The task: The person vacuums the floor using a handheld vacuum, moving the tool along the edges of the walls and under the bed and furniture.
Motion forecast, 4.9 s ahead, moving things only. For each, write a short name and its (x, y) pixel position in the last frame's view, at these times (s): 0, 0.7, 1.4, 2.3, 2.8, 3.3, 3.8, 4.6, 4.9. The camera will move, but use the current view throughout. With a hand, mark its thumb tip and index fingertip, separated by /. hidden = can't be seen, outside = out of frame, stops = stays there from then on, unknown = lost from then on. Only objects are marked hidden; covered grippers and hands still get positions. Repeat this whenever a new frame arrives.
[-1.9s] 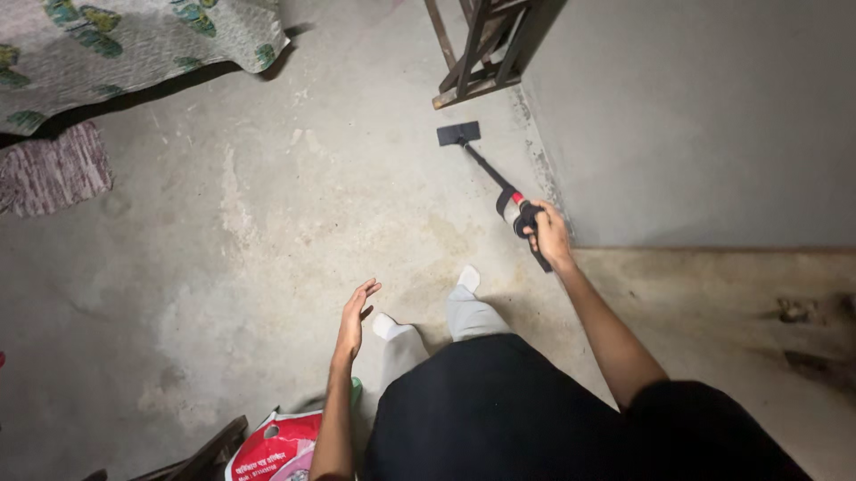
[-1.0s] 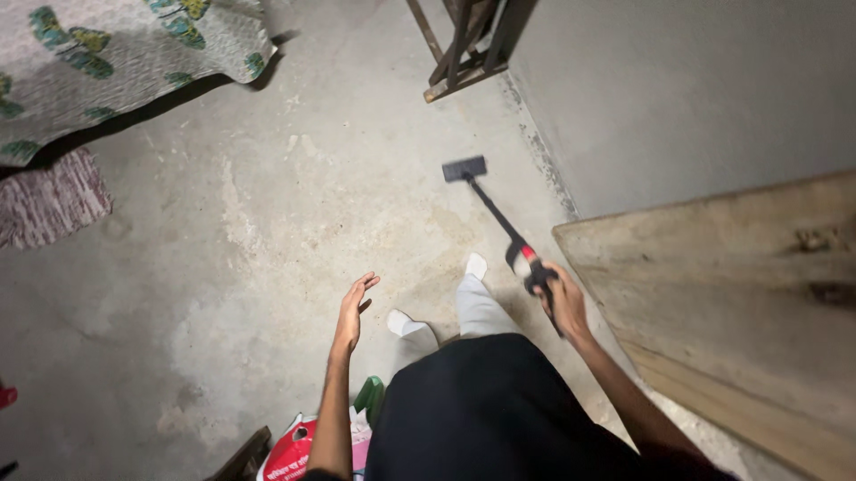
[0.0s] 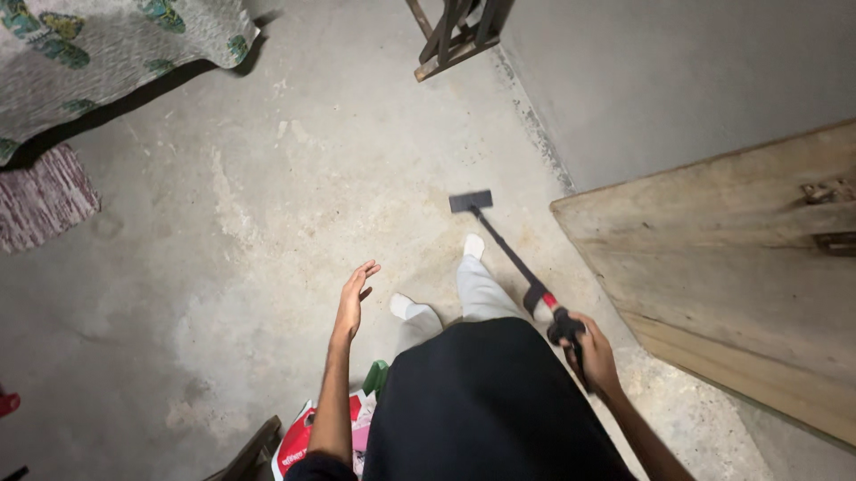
black and red stick vacuum: (536, 285) (464, 137) (526, 285) (430, 148) (510, 289) (435, 208) (358, 144) (470, 300) (390, 236)
left hand: (361, 271)/(373, 261) (368, 277)/(376, 265) (359, 279)/(371, 269) (361, 303)/(368, 289) (331, 316)/(344, 302) (318, 318)/(329, 303) (323, 322)/(331, 306) (301, 355)/(312, 336) (295, 358)/(306, 338)
right hand: (580, 333)/(570, 315) (500, 156)/(489, 146) (574, 331)/(561, 315) (465, 158)/(455, 153) (564, 329)/(553, 314) (485, 232)/(472, 224) (390, 148)/(381, 143) (536, 334)/(517, 318) (443, 252)/(429, 245)

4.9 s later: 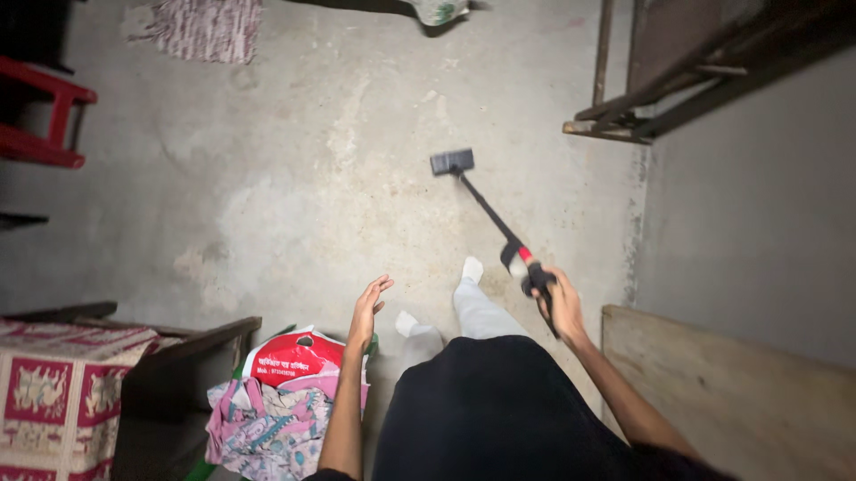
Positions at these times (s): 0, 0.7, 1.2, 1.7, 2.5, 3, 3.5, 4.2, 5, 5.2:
black and red stick vacuum: (514, 242) (509, 186) (528, 299) (496, 126) (489, 48) (468, 194) (441, 57) (434, 48) (400, 82) (390, 3)
left hand: (375, 285)/(386, 276) (379, 263)/(388, 255) (380, 222)/(387, 216) (346, 189)/(354, 186) (341, 140)/(347, 144) (310, 120)/(324, 124) (287, 101)/(300, 105) (273, 76)/(288, 82) (232, 63)/(251, 72) (221, 50)/(239, 59)
right hand: (552, 285)/(542, 271) (539, 214)/(531, 207) (565, 361)/(556, 340) (527, 163)/(520, 155) (509, 73)/(504, 69) (485, 241)/(483, 226) (461, 91)/(459, 82) (455, 74)/(451, 71) (417, 119)/(415, 111) (409, 32)/(405, 29)

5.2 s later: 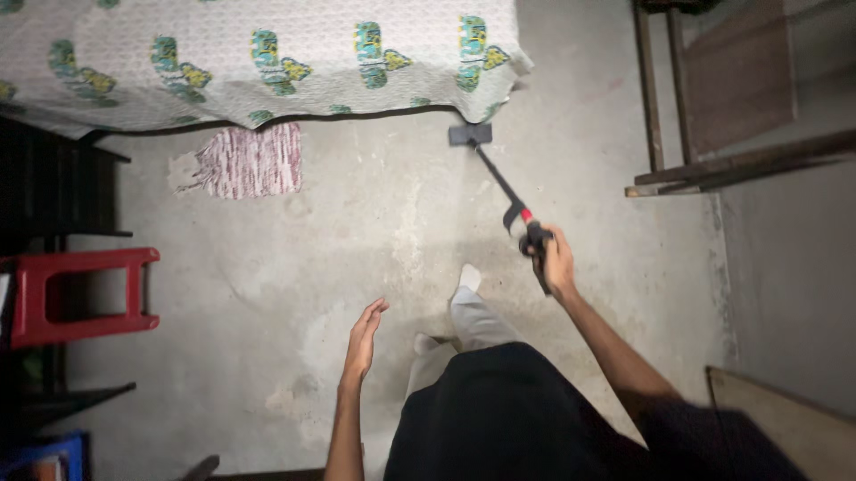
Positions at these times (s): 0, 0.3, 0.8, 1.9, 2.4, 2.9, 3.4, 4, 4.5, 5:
black and red stick vacuum: (518, 206) (498, 166) (498, 268) (379, 130) (424, 106) (478, 172) (487, 278) (464, 203) (453, 160) (481, 281)
left hand: (376, 310)/(382, 300) (367, 298)/(374, 288) (339, 282)/(350, 271) (300, 294)/(308, 284) (320, 285)/(327, 278) (327, 254)/(337, 249) (311, 282)/(326, 273) (325, 272)/(336, 264) stops
right hand: (548, 237)/(539, 229) (525, 187)/(518, 179) (529, 305)/(522, 293) (413, 142)/(405, 138) (456, 114)/(449, 111) (513, 196)/(504, 190) (519, 324)/(514, 310) (491, 240)/(485, 228) (484, 183)/(477, 174) (509, 326)/(506, 311)

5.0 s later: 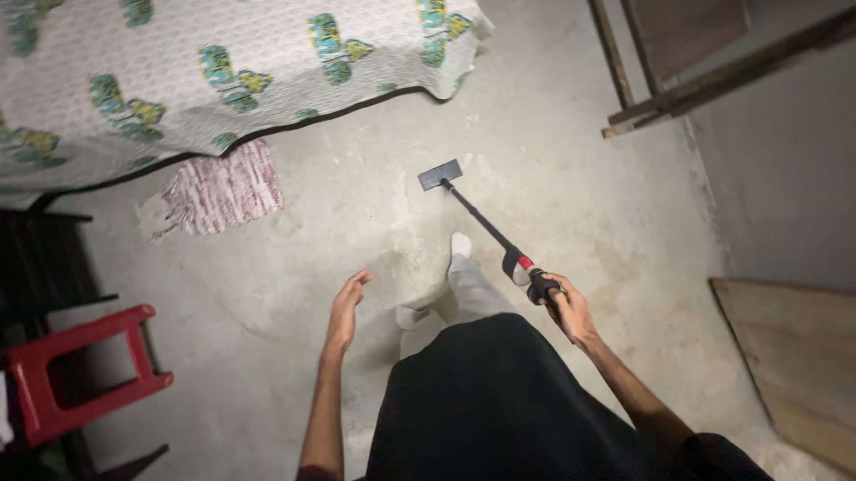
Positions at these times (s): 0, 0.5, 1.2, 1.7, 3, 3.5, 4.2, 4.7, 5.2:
black and red stick vacuum: (512, 251) (462, 173) (515, 216) (520, 233) (527, 270) (404, 160) (471, 188) (515, 251) (424, 191)
left hand: (356, 281)/(366, 271) (364, 288)/(370, 278) (378, 269)/(386, 261) (375, 272)/(382, 263) (357, 294)/(372, 285) (351, 335)/(364, 322) (360, 316)/(371, 307) (425, 293)/(434, 285) (435, 225)/(441, 234)
right hand: (552, 288)/(544, 274) (496, 194)/(485, 186) (555, 245)/(545, 235) (565, 272)/(553, 259) (574, 312)/(561, 296) (441, 174)/(430, 167) (515, 208)/(503, 200) (560, 288)/(549, 271) (439, 215)/(436, 202)

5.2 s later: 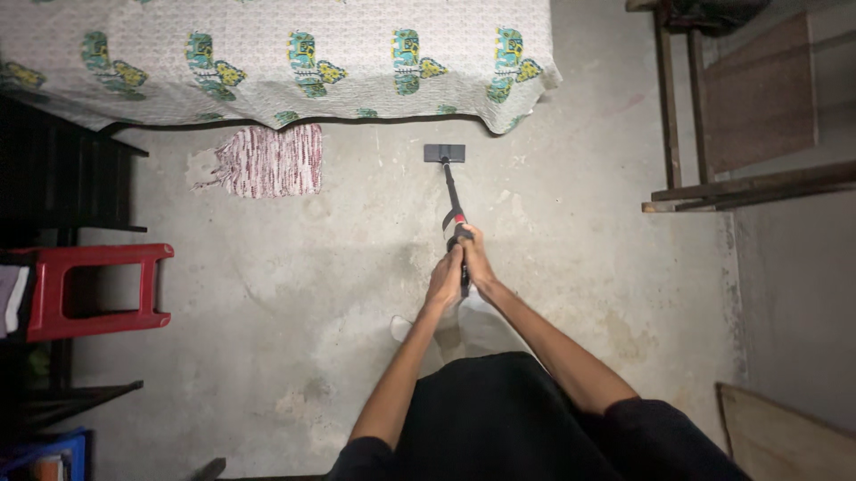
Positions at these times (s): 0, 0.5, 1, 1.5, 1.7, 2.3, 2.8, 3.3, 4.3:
black and red stick vacuum: (456, 212) (437, 219) (432, 212) (378, 238) (363, 200) (377, 124) (362, 182) (331, 285) (341, 156)
left hand: (457, 246)/(460, 257) (438, 253)/(432, 273) (425, 245)/(423, 269) (349, 280)/(346, 301) (331, 242)/(331, 262) (355, 140)/(356, 168) (335, 202)/(331, 222) (300, 336)/(305, 351) (312, 180)/(318, 205)
right hand: (464, 238)/(464, 226) (528, 236)/(510, 240) (545, 218)/(529, 247) (543, 214)/(525, 242) (525, 209)/(508, 231) (514, 204)/(502, 217) (504, 182)/(496, 196) (481, 183)/(476, 196) (508, 187)/(498, 200)

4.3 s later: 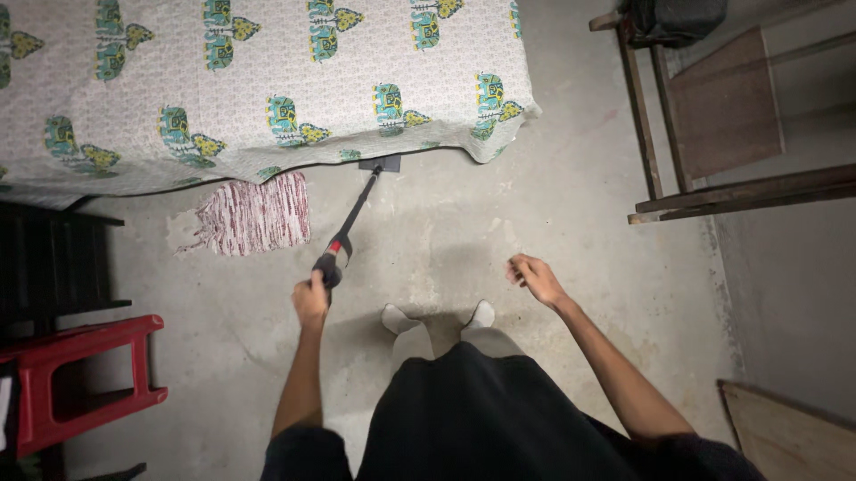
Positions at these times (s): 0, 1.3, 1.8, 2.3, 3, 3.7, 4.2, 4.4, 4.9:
black and red stick vacuum: (341, 238) (294, 242) (275, 266) (241, 401) (338, 250) (318, 322) (300, 377) (323, 315) (365, 236)
left hand: (315, 269)/(323, 290) (280, 281)/(289, 293) (243, 302)/(255, 322) (195, 472)/outside (311, 289)/(318, 306) (286, 371)/(287, 382) (272, 444)/(275, 463) (299, 364)/(301, 376) (346, 268)/(344, 280)
right hand: (517, 258)/(506, 269) (494, 259)/(485, 267) (489, 266)/(483, 275) (462, 256)/(459, 265) (474, 254)/(468, 259) (460, 263)/(457, 270) (454, 269)/(452, 277) (462, 267)/(460, 275) (496, 276)/(491, 283)

